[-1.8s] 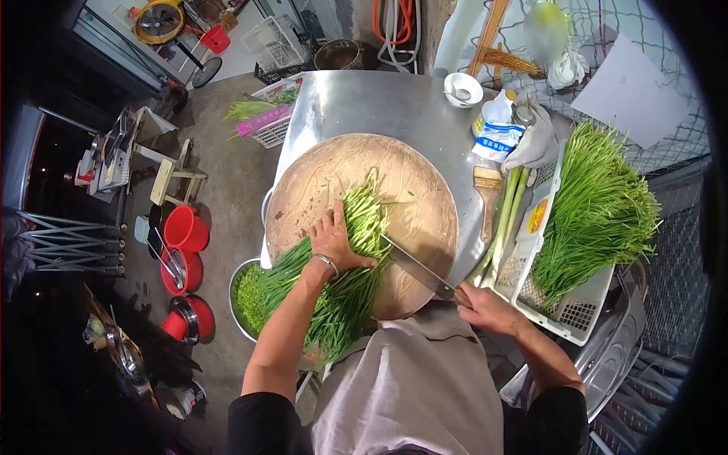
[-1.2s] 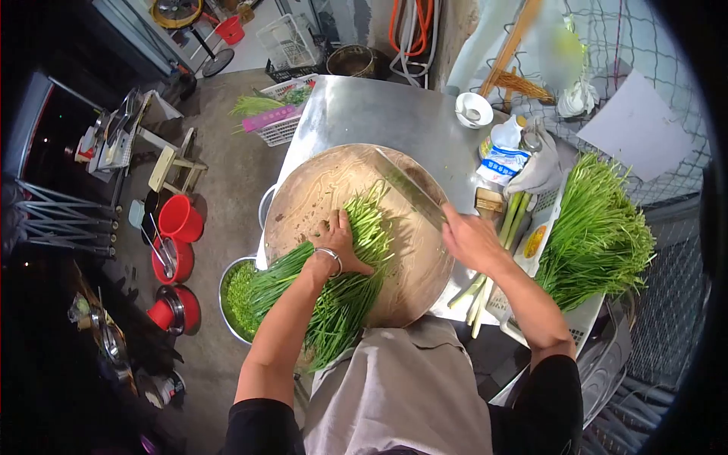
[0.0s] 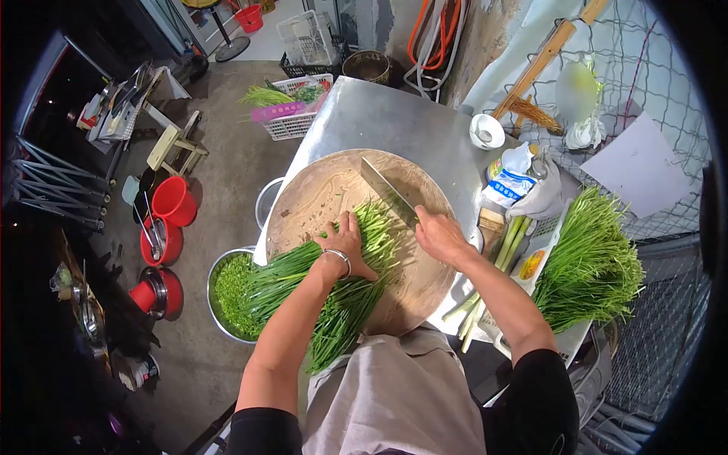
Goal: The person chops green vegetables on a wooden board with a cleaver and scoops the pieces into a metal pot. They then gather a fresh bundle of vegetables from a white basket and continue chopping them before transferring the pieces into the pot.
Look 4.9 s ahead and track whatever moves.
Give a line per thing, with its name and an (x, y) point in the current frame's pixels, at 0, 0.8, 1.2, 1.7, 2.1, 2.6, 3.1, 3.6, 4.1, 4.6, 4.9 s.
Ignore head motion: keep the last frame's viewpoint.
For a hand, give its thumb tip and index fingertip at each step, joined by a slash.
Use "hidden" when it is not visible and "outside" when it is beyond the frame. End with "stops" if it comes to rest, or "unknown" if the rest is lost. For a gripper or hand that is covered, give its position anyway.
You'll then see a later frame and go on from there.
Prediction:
cleaver with wooden handle: (392, 196) (387, 209) (411, 206) (402, 196) (391, 204) (397, 205) (392, 208) (402, 224) (383, 212) (395, 224) (379, 213)
right hand: (421, 227)/(422, 215) (417, 246)/(419, 235) (440, 252)/(441, 232) (430, 239)/(430, 223) (421, 237)/(424, 226) (429, 244)/(433, 230) (422, 242)/(426, 229) (432, 264)/(438, 250) (408, 253)/(414, 241) (425, 259)/(431, 246) (408, 255)/(414, 243)

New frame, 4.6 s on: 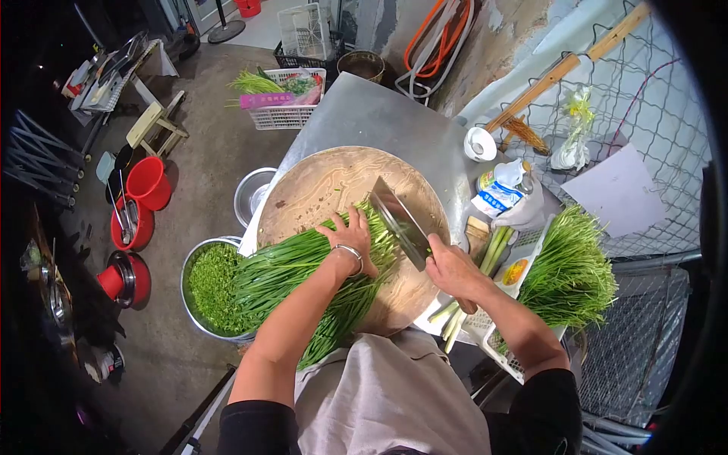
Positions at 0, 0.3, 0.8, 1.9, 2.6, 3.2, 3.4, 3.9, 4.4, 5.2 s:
cleaver with wooden handle: (402, 224) (382, 212) (408, 219) (407, 213) (377, 215) (392, 231) (370, 213) (385, 216) (368, 215) (389, 236)
left hand: (375, 276)/(358, 210) (374, 275)/(357, 210) (375, 277)/(356, 209) (374, 272)/(350, 210) (373, 272)/(349, 210) (372, 271)/(345, 213) (373, 270)/(346, 211) (368, 274)/(335, 212) (367, 271)/(338, 217) (367, 269)/(337, 219)
right hand: (429, 259)/(435, 247) (410, 255)/(415, 244) (436, 255)/(439, 242) (436, 254)/(442, 242) (399, 255)/(406, 243) (419, 265)/(424, 255) (396, 256)/(402, 247) (416, 254)/(421, 243) (396, 254)/(402, 245) (417, 268)/(423, 257)

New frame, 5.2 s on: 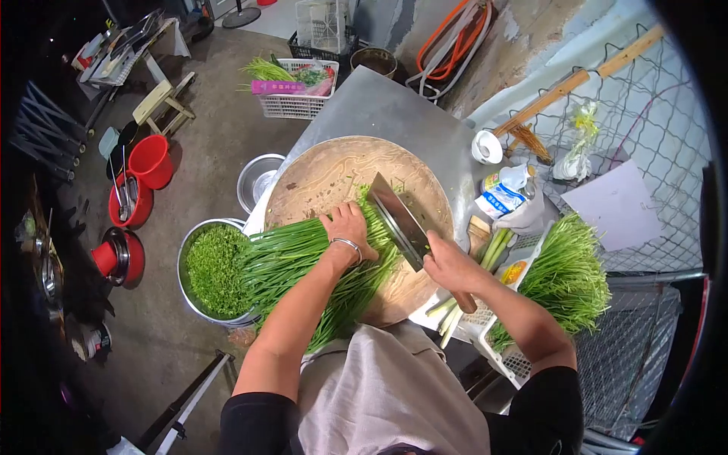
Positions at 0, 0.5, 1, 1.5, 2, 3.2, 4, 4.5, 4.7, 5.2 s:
cleaver with wooden handle: (400, 223) (378, 197) (399, 224) (376, 198) (391, 223) (357, 198) (374, 221) (374, 196) (421, 193) (416, 208)
left hand: (373, 257)/(348, 204) (375, 262)/(345, 201) (371, 257)/(345, 206) (372, 256)/(344, 207) (371, 256)/(345, 209) (367, 261)/(336, 208) (360, 263)/(332, 212) (361, 264)/(332, 207) (368, 266)/(340, 200) (369, 290)/(376, 280)
right hand: (425, 256)/(431, 246) (398, 235)/(403, 224) (425, 257)/(432, 248) (396, 238)/(403, 226) (418, 257)/(424, 247) (383, 244)/(390, 235) (399, 256)/(406, 245) (400, 234)/(403, 227) (443, 231)/(447, 222) (438, 246)/(442, 237)

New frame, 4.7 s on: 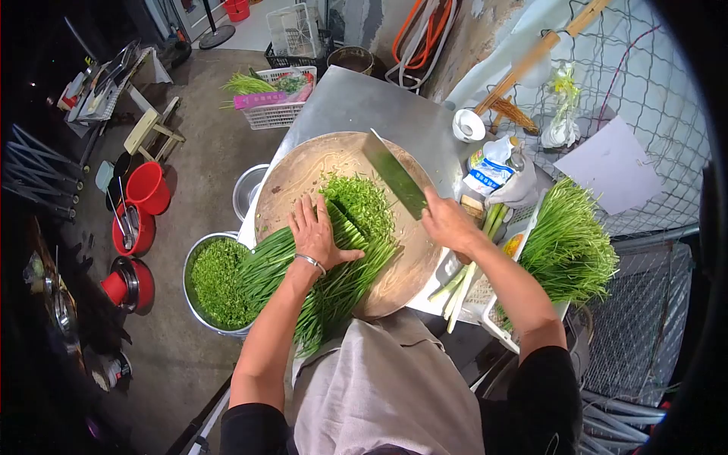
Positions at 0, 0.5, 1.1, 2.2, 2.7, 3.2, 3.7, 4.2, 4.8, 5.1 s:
cleaver with wooden handle: (397, 176) (398, 193) (430, 189) (394, 248) (388, 248) (384, 248) (381, 247) stops
bundle of green chives: (308, 271) (305, 259) (304, 258) (300, 258) (301, 258) (299, 258) (299, 256) (298, 256) (300, 257) (301, 268)
left hand: (356, 256)/(320, 196) (362, 280)/(368, 270) (361, 283)/(369, 271) (364, 277)/(367, 265) (366, 275)/(368, 265) (365, 278)/(367, 269) (364, 278)/(365, 270) (365, 277)/(366, 269) (363, 278)/(373, 261) (354, 272)/(319, 215)
right hand: (425, 212)/(428, 202) (425, 228)/(428, 219) (463, 219)/(464, 211) (423, 282)/(428, 273) (420, 287)/(425, 277) (415, 287)/(419, 277) (414, 289)/(417, 280) (405, 284)/(410, 276) stops

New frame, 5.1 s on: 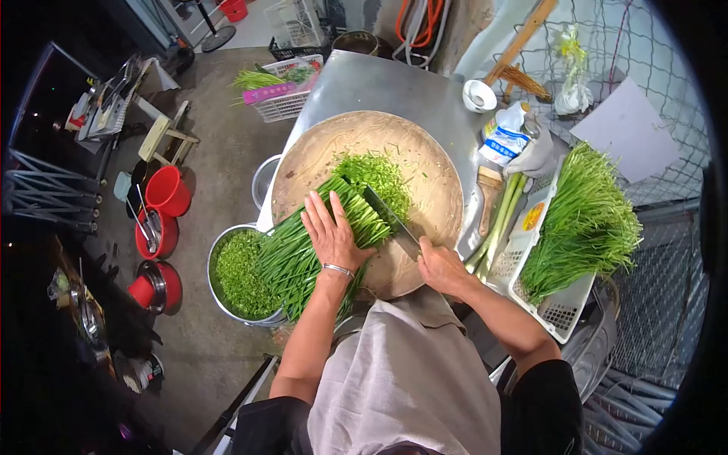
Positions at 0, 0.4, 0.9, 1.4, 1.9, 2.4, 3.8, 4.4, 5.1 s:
cleaver with wooden handle: (394, 224) (390, 202) (369, 196) (361, 190) (353, 179) (348, 184) (362, 194) (346, 176) (336, 182)
left hand: (372, 250)/(331, 193) (368, 250)/(325, 194) (360, 246)/(324, 195) (357, 241)/(324, 189) (360, 242)/(320, 180) (357, 242)/(312, 182) (360, 242)/(320, 191) stops
right hand: (422, 258)/(428, 250) (427, 244)/(434, 233) (402, 233)/(411, 222) (393, 224)/(401, 212) (382, 216)/(388, 206) (390, 215)/(391, 203) (399, 218)/(404, 204) (377, 208)/(380, 191) (371, 215)/(376, 203)

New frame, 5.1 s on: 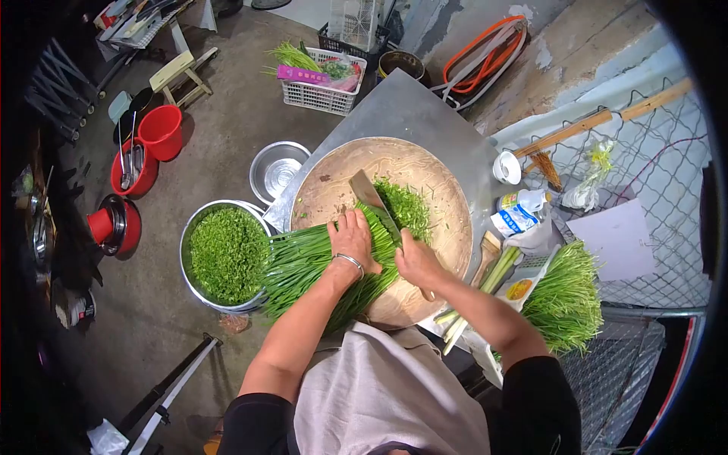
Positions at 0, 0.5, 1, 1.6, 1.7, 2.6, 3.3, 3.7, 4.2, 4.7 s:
cleaver with wooden handle: (377, 207) (407, 232) (378, 209) (390, 227) (372, 213) (372, 217) (393, 240) (365, 216) (388, 211) (425, 265)
left hand: (377, 270)/(354, 208) (373, 272)/(346, 211) (372, 269)/(348, 212) (371, 269)/(349, 215) (371, 269)/(348, 213) (369, 271)/(341, 217) (369, 273)/(338, 219) (368, 273)/(343, 221) (371, 266)/(342, 209) (376, 286)/(350, 218)
right hand: (401, 251)/(407, 241) (435, 271)/(442, 260) (398, 252)/(405, 240) (416, 263)/(422, 252) (400, 257)/(407, 247) (401, 259)/(407, 250) (425, 275)/(431, 264) (393, 258)/(399, 250) (418, 245)/(420, 234) (453, 298)/(456, 290)

